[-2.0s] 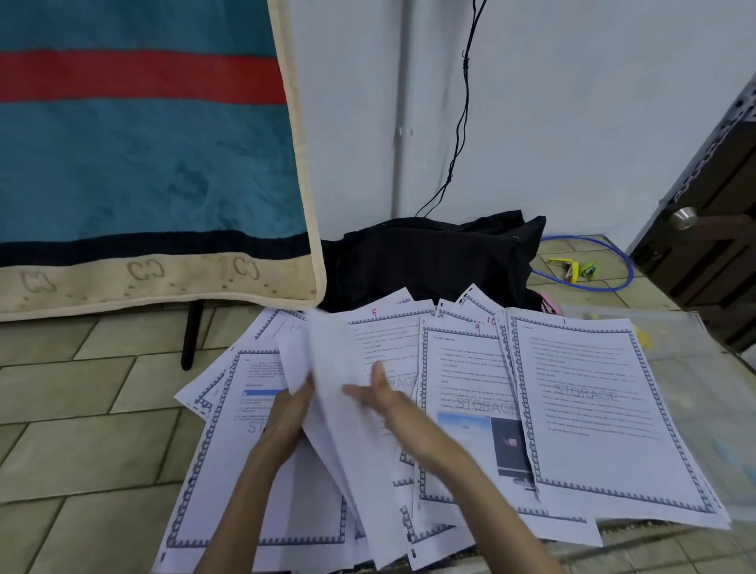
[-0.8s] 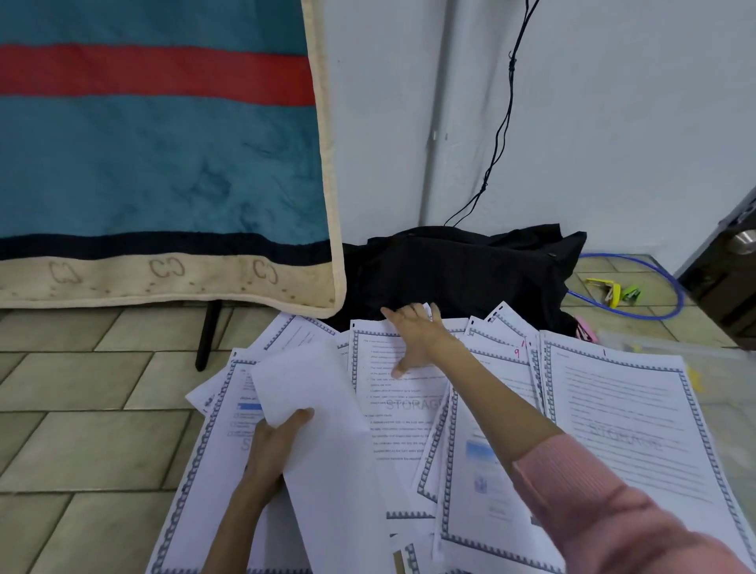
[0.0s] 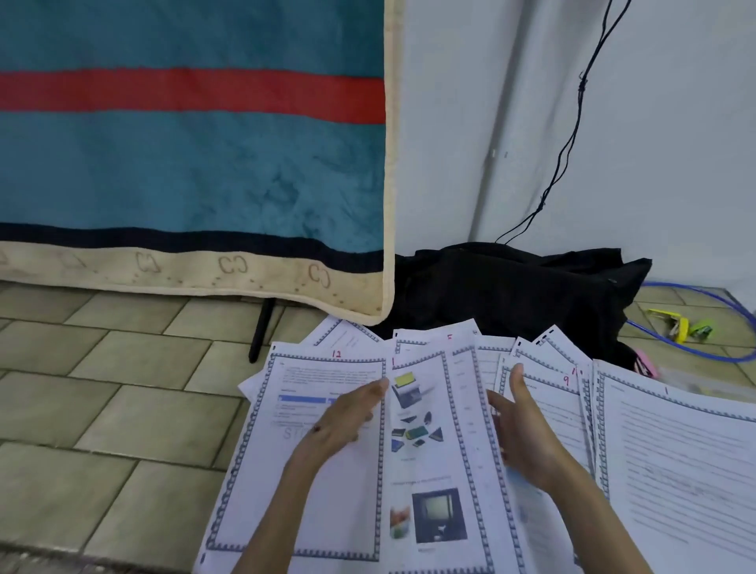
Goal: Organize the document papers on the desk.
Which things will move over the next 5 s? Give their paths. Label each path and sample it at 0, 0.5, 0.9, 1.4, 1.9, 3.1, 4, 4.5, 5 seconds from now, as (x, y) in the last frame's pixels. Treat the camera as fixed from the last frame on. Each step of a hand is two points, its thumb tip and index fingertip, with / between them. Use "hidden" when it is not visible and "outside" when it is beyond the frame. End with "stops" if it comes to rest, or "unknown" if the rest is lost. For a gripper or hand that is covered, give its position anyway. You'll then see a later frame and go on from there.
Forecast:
printed page 14 with card pictures: (428, 467) (426, 469) (425, 466) (420, 470) (420, 458) (416, 449) (423, 458) (416, 445) (419, 444)
printed page 12 with blue table: (310, 450) (310, 450) (304, 440) (302, 437) (307, 429) (306, 429) (302, 450) (301, 444) (307, 439)
left hand: (389, 377)/(383, 377) (373, 411)/(366, 319) (358, 393)/(361, 377) (339, 435)/(364, 418) (358, 425)/(383, 413) (396, 410)/(394, 393) (370, 483)/(397, 446) (411, 390)/(410, 384) (410, 371)/(380, 366)
right hand: (509, 365)/(454, 391) (451, 427)/(446, 412) (475, 340)/(471, 319) (430, 345)/(418, 319) (432, 351)/(430, 362) (415, 315)/(421, 337) (477, 402)/(451, 395) (444, 351)/(443, 351) (445, 340)/(438, 341)

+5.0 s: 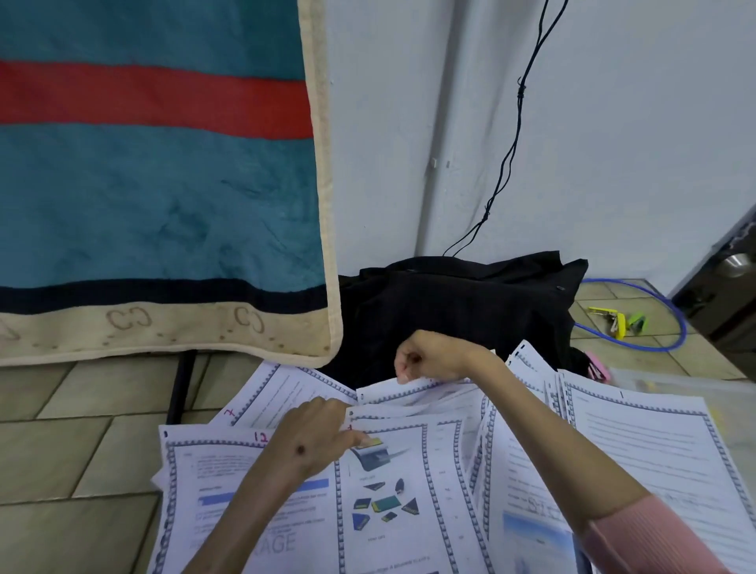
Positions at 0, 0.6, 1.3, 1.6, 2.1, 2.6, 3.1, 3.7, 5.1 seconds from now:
stack of printed pages with page 1 on top: (656, 462) (656, 462) (656, 462) (656, 462) (688, 532) outside (735, 545) (562, 519) (577, 533)
printed page with hard disk diagram: hidden (418, 343) outside outside (485, 533) (506, 545) (506, 545) hidden hidden
left hand: (373, 424)/(336, 426) (371, 416)/(349, 372) (374, 434)/(401, 408) (386, 488)/(381, 448) (404, 461)/(386, 428) (596, 469)/(553, 454) (532, 439)/(532, 425) (474, 455)/(476, 424) (373, 374)/(366, 367)
right hand: (406, 375)/(400, 381) (392, 207)/(376, 205) (447, 311)/(436, 308) (523, 395)/(517, 377) (702, 536)/outside outside outside/(719, 516) (599, 508)/(564, 472) (604, 499)/(599, 478)

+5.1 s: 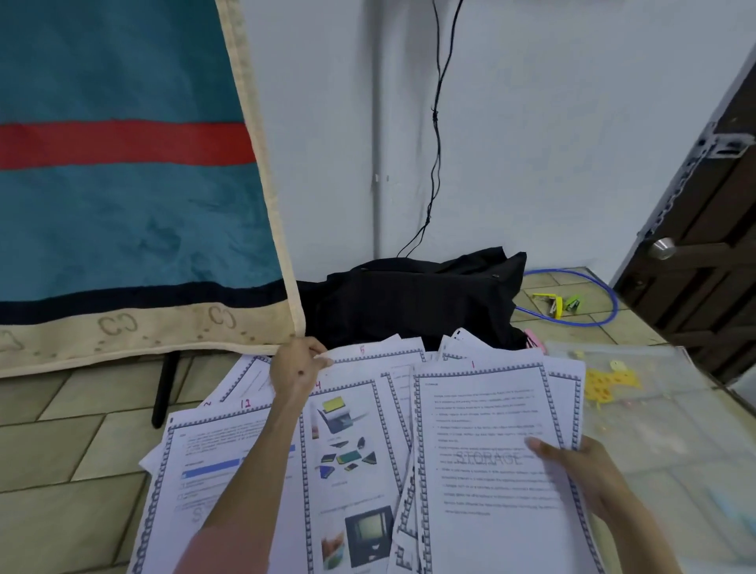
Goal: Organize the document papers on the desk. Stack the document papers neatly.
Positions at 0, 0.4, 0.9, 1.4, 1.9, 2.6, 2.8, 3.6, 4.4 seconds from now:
stack of printed pages with page 1 on top: (496, 467) (485, 455) (490, 457) (487, 458) (483, 410) (362, 387) (344, 355) (357, 424) (349, 404)
printed text page numbered 5: (372, 359) (374, 347) (344, 355) (354, 330) (337, 255) hidden hidden hidden hidden
left hand: (332, 359)/(326, 354) (349, 326)/(347, 323) (365, 320)/(376, 320) (393, 275)/(398, 269) (285, 137)/(287, 129) (326, 357)/(318, 334) (300, 312)/(296, 292) (316, 396)/(292, 374) (315, 403)/(302, 399)
right hand: (525, 443)/(526, 430) (516, 435)/(520, 419) (516, 434)/(518, 415) (516, 436)/(518, 420) (524, 397)/(513, 377) (416, 351)/(417, 337) (420, 319)/(424, 291) (384, 401)/(390, 371) (380, 404)/(387, 381)

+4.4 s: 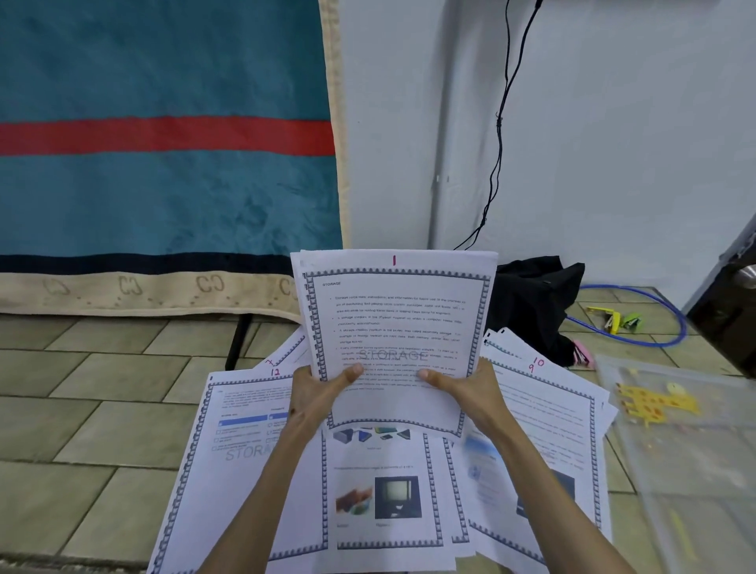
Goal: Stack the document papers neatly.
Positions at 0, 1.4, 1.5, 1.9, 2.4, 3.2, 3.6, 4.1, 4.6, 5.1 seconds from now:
stack of printed pages with page 1 on top: (392, 349) (388, 348) (388, 351) (387, 350) (386, 349) (467, 443) (482, 450) (481, 427) (471, 437) (475, 442)
left hand: (361, 366)/(350, 361) (361, 389)/(348, 377) (360, 389)/(344, 375) (360, 389)/(342, 381) (367, 389)/(346, 378) (398, 310)/(402, 333) (429, 331)/(441, 329) (447, 358)/(453, 361) (450, 369)/(451, 370) (451, 372)/(456, 368)
right hand: (418, 374)/(427, 355) (419, 362)/(424, 345) (417, 365)/(423, 344) (414, 358)/(419, 341) (414, 355)/(421, 341) (510, 408)/(502, 406) (510, 437)/(514, 423) (511, 417)/(514, 403) (605, 361)/(597, 362) (575, 343)/(588, 354)

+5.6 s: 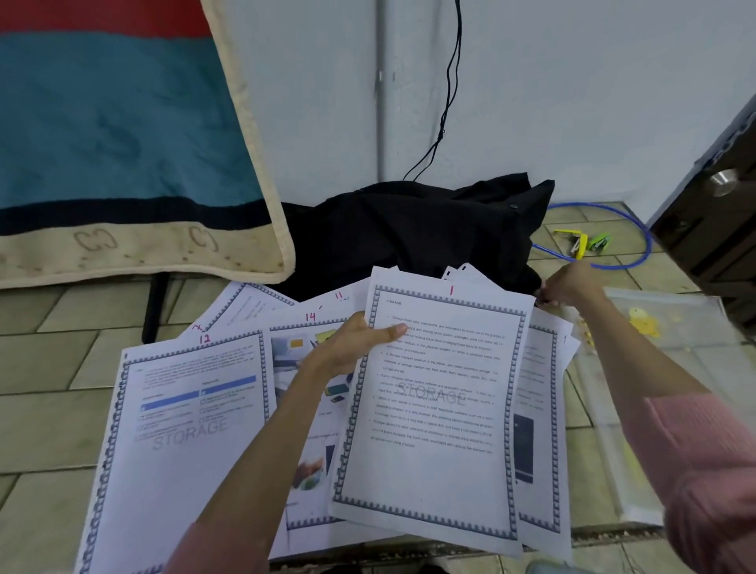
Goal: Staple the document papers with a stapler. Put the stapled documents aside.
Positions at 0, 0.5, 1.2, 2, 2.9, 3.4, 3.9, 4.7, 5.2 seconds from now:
stack of printed pages with page 1 on top: (433, 402) (438, 409) (424, 430) (429, 432) (438, 424) (435, 401) (427, 385) (739, 407) (700, 406)
pink stapler: (546, 298) (562, 266) (426, 242) (404, 266) (409, 253) (555, 294) (550, 296) (542, 299) (542, 299)
left hand: (406, 330)/(413, 323) (412, 333)/(418, 327) (420, 334)/(422, 326) (431, 334)/(403, 328) (423, 333)/(422, 330) (408, 321)/(407, 315) (392, 307)/(397, 300) (621, 373)/(618, 315) (654, 396)/(615, 354)
right hand: (539, 292)/(559, 297) (560, 251)/(561, 258) (427, 183)/(430, 227) (419, 220)/(415, 271) (431, 213)/(407, 256) (557, 292)/(563, 300) (539, 280)/(555, 282) outside (654, 383)/(670, 363)

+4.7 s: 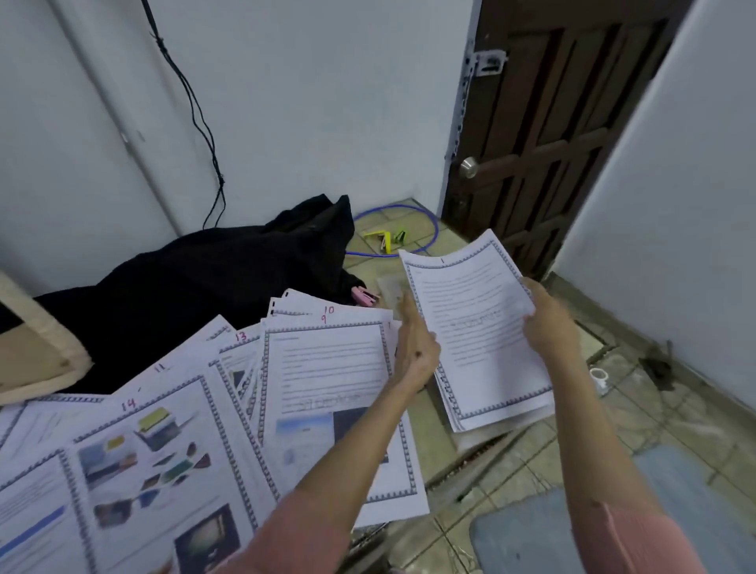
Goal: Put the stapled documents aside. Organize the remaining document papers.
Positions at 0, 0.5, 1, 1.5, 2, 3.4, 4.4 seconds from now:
stack of printed pages with page 1 on top: (482, 329) (476, 338) (448, 333) stops
printed page 9 with monitor picture: (331, 402) (331, 402) (331, 402) (331, 402) (331, 402) (280, 399) (277, 369)
left hand: (426, 334)/(410, 290) (448, 343)/(424, 321) (410, 334)/(393, 305) (124, 472)/(98, 443) (112, 479)/(88, 452) (248, 366)/(255, 340) (284, 326)/(293, 318)
right hand: (535, 316)/(523, 277) (456, 332)/(465, 311) (432, 327)/(448, 308) (155, 452)/(175, 401) (202, 403)/(201, 371) (331, 378)/(319, 336) (321, 332)/(326, 318)

